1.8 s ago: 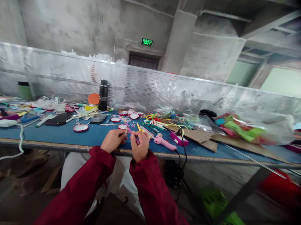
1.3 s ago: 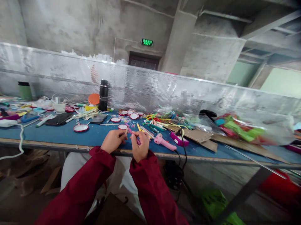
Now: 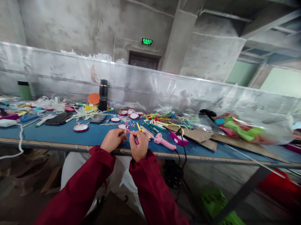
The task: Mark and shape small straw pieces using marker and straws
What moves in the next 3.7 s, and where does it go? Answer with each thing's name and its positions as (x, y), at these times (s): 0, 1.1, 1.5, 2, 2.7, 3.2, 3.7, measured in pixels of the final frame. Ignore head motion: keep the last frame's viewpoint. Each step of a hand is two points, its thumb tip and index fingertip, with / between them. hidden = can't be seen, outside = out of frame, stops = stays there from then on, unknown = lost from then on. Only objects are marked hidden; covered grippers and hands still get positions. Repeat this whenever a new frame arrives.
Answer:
pink marker: (133, 136) (133, 136) (133, 135) (133, 135) (134, 135) (136, 134) (157, 139)
right hand: (132, 134)/(130, 135) (133, 134)/(131, 136) (133, 134)/(131, 136) (133, 134)/(132, 135) (134, 134)/(132, 134) (135, 133)/(133, 133) (157, 138)/(157, 134)

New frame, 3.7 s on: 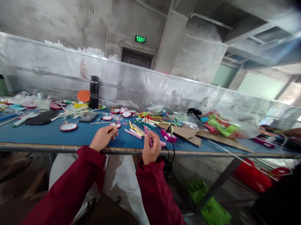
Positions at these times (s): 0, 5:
pink marker: (149, 136) (126, 134)

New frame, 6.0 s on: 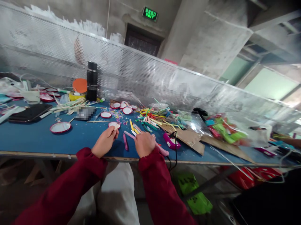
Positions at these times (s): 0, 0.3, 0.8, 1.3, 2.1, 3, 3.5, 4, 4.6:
small flat wooden stick: (116, 130) (115, 129) (114, 129) (110, 132) (113, 135) stops
white marker with blue end: (135, 134) (135, 134) (134, 132) (120, 137) (123, 142) stops
left hand: (118, 130)/(118, 135) (116, 129)/(118, 132) (115, 128)/(117, 131) (113, 131)/(112, 139) (115, 138)/(115, 141) stops

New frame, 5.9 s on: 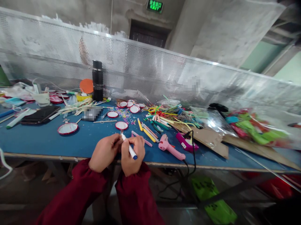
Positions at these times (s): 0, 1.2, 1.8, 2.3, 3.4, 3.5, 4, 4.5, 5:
right hand: (128, 140)/(127, 146) (128, 138)/(127, 137) (128, 143)/(128, 143) (127, 142)/(127, 144) stops

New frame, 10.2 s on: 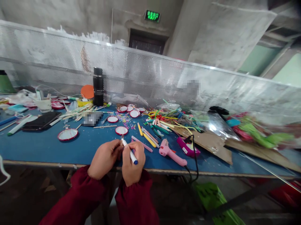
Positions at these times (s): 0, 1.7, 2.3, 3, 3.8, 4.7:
right hand: (129, 146)/(127, 151) (130, 148)/(129, 144) (126, 148)/(127, 150) (128, 148)/(126, 153) stops

